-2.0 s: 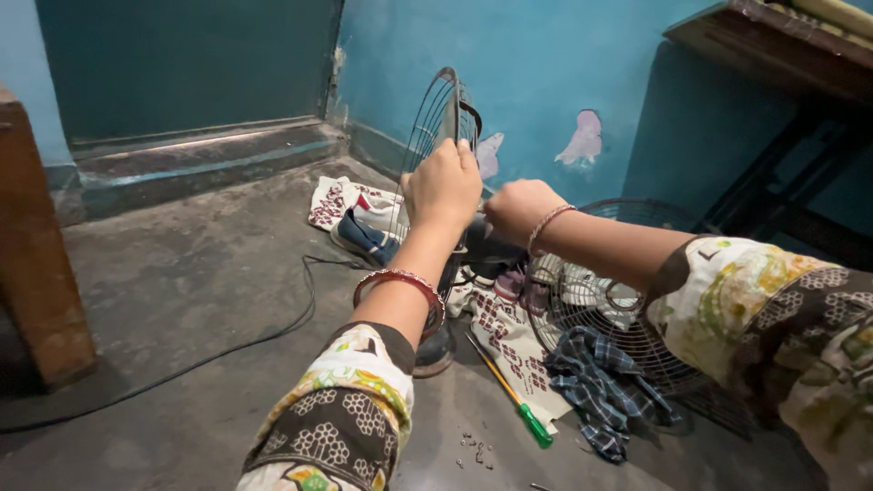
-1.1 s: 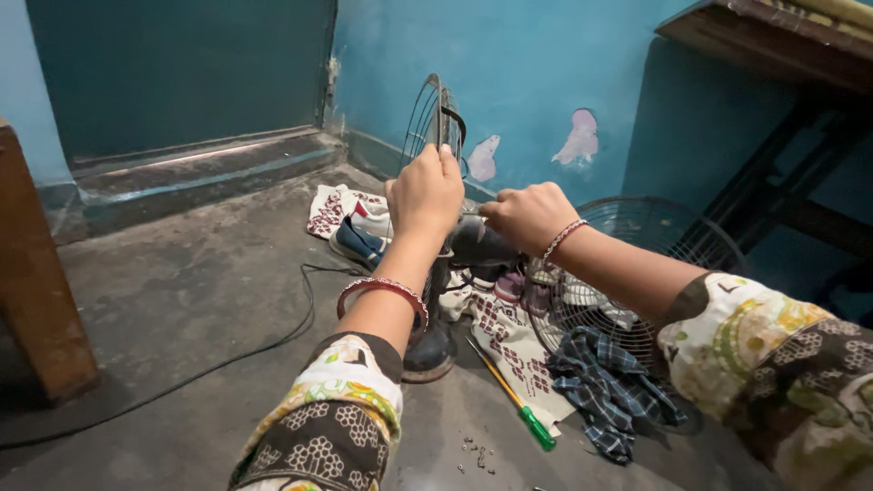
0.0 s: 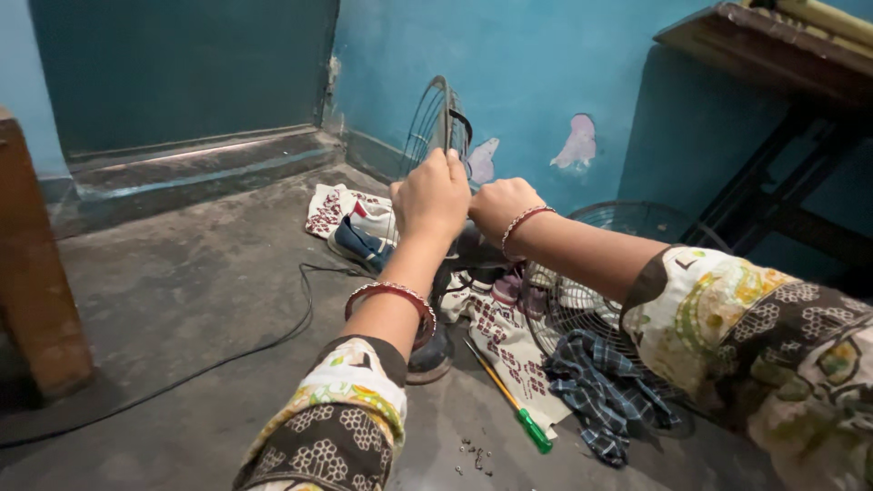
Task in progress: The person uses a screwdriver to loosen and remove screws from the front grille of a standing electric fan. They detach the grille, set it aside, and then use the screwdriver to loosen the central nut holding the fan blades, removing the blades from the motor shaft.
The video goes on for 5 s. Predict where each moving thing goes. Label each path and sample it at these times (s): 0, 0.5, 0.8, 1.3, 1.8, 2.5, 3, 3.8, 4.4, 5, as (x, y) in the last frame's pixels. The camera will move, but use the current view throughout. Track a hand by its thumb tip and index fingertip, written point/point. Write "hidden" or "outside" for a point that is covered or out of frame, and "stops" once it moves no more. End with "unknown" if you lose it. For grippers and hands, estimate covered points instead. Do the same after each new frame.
small yellow-handled screwdriver: (478, 205) (479, 200) (491, 210) (477, 217) (474, 214) (476, 198) (476, 198) (476, 198) (497, 209) (481, 221)
right hand: (491, 221)/(488, 221) (480, 221)/(482, 217) (491, 219)/(488, 207) (484, 231)/(483, 222) (484, 230)/(485, 229) (475, 221)/(480, 213) (472, 214)/(477, 214) (474, 216)/(477, 214) (496, 217)/(505, 209) (484, 232)/(478, 219)

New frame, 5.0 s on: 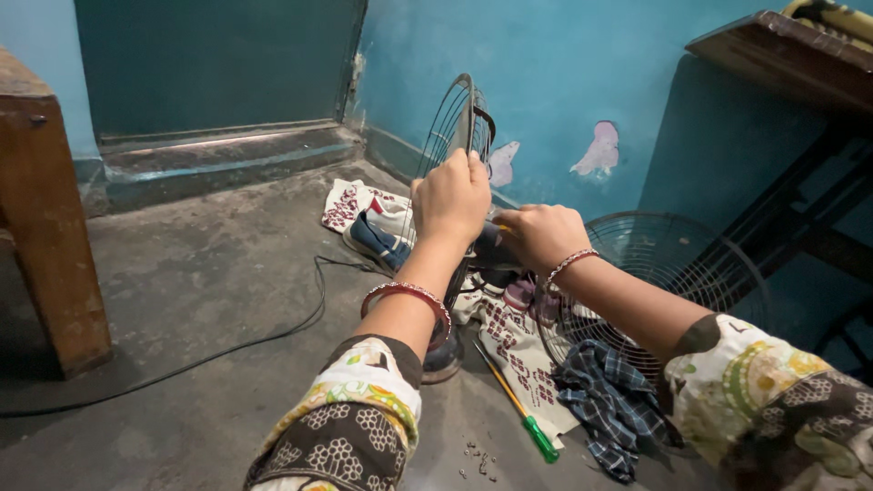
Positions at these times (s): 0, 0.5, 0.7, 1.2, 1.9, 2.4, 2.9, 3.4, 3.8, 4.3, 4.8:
small yellow-handled screwdriver: (501, 225) (497, 212) hidden hidden hidden (500, 197) hidden hidden hidden hidden (502, 203)
right hand: (503, 237)/(497, 223) (503, 226)/(497, 223) (500, 210)/(504, 211) (501, 215)/(503, 213) (519, 226)/(520, 215) (513, 216)/(516, 218) (493, 209)/(514, 216) (507, 223)/(512, 222) (492, 206)/(496, 202) (496, 209)/(505, 211) (513, 229)/(515, 227)

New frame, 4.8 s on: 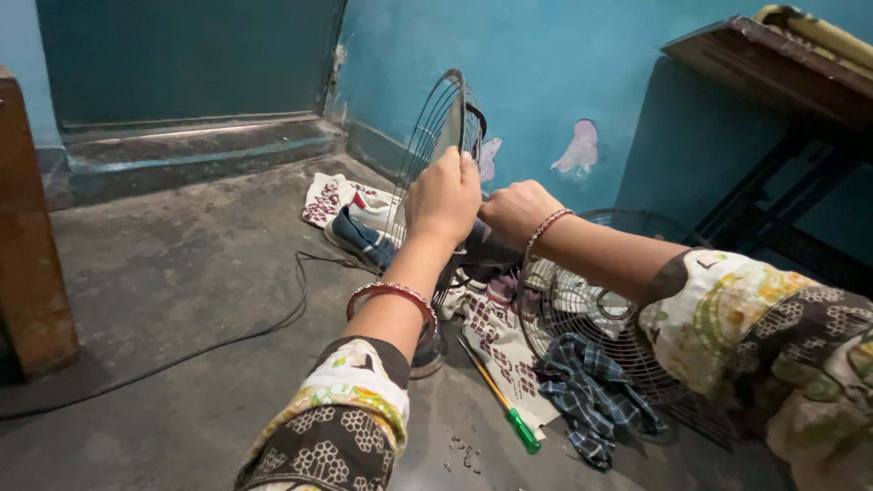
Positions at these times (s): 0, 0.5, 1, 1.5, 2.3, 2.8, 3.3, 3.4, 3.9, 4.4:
right hand: (496, 223)/(498, 221) (496, 216)/(499, 218) (481, 216)/(486, 213) (480, 196)/(490, 195) (492, 229)/(489, 217) (480, 200)/(494, 203) (495, 213)/(493, 213) (496, 216)/(493, 216) (477, 216)/(489, 206) (476, 207)/(485, 193)

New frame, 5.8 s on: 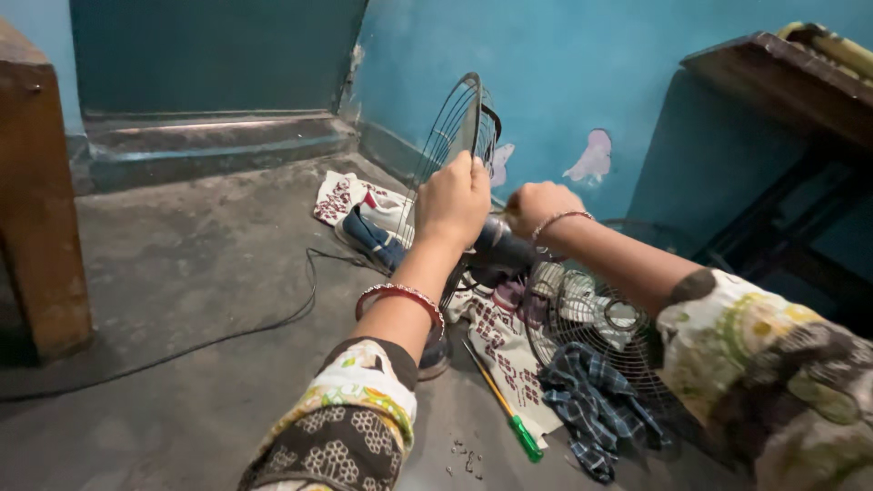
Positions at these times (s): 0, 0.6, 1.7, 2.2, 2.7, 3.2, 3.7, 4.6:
right hand: (507, 216)/(510, 214) (511, 235)/(500, 226) (499, 235)/(503, 226) (493, 220)/(511, 217) (505, 222)/(510, 224) (519, 231)/(522, 231) (505, 230)/(515, 228) (503, 209)/(510, 210)

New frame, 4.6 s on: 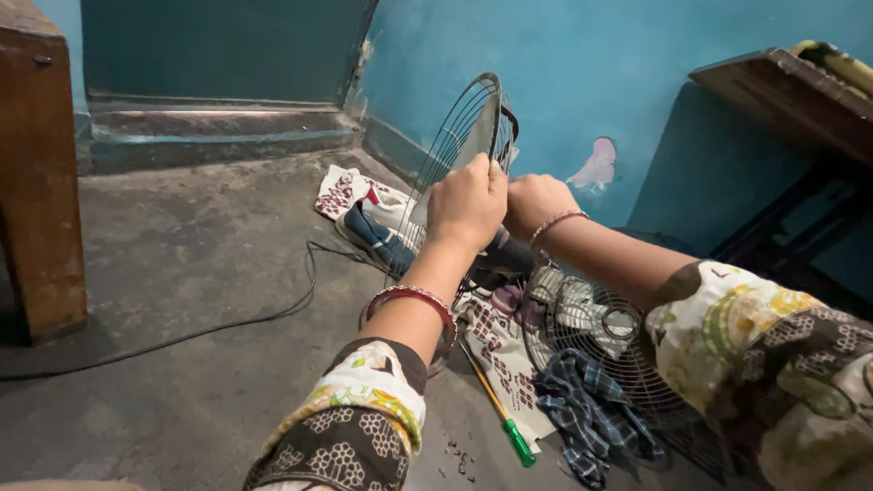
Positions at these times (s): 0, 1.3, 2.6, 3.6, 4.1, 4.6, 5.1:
small yellow-handled screwdriver: hidden (516, 203) (506, 225) hidden hidden hidden hidden
right hand: (508, 209)/(515, 211) (510, 204)/(520, 203) (510, 230)/(511, 226) (506, 231)/(511, 231) (513, 217)/(520, 215) (507, 218)/(516, 220) (508, 203)/(522, 198)

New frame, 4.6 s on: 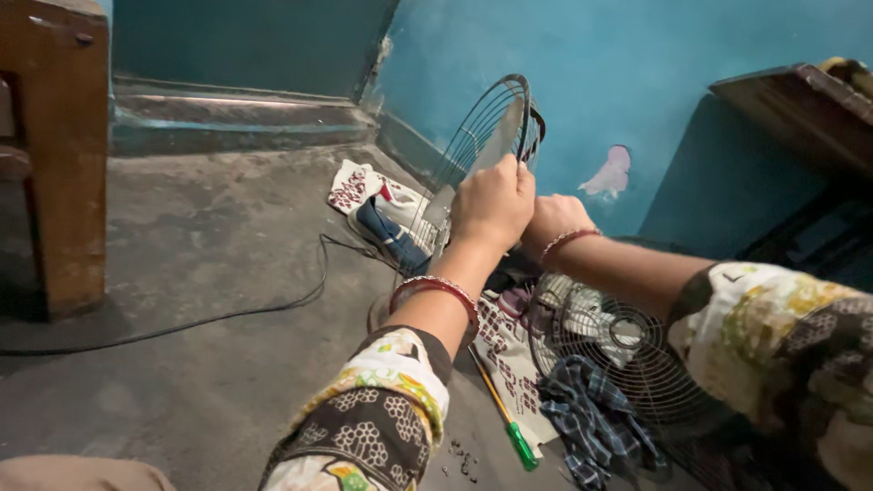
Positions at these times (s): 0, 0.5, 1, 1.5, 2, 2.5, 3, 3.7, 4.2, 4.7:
black electric fan with wire guard: (490, 252) (493, 253) (494, 251) (493, 249) (494, 250) (492, 249) (491, 253) (499, 243) (470, 251) (468, 247)
small yellow-handled screwdriver: hidden hidden hidden hidden hidden hidden hidden (558, 210) (533, 224) (534, 223)
left hand: (523, 165)/(514, 177) (521, 167)/(513, 179) (523, 167)/(512, 180) (520, 166)/(510, 180) (518, 170)/(508, 181) (518, 170)/(509, 181) (519, 170)/(509, 184) (530, 190)/(494, 197) (553, 193)/(561, 176) (486, 218)/(479, 224)
right hand: (524, 227)/(532, 230) (525, 212)/(539, 208) (530, 218)/(519, 202) (535, 225)/(529, 222) (530, 214)/(541, 206) (522, 205)/(533, 204) (517, 236)/(527, 238) (560, 212)/(563, 226) (534, 229)/(535, 231) (535, 231)/(536, 232)

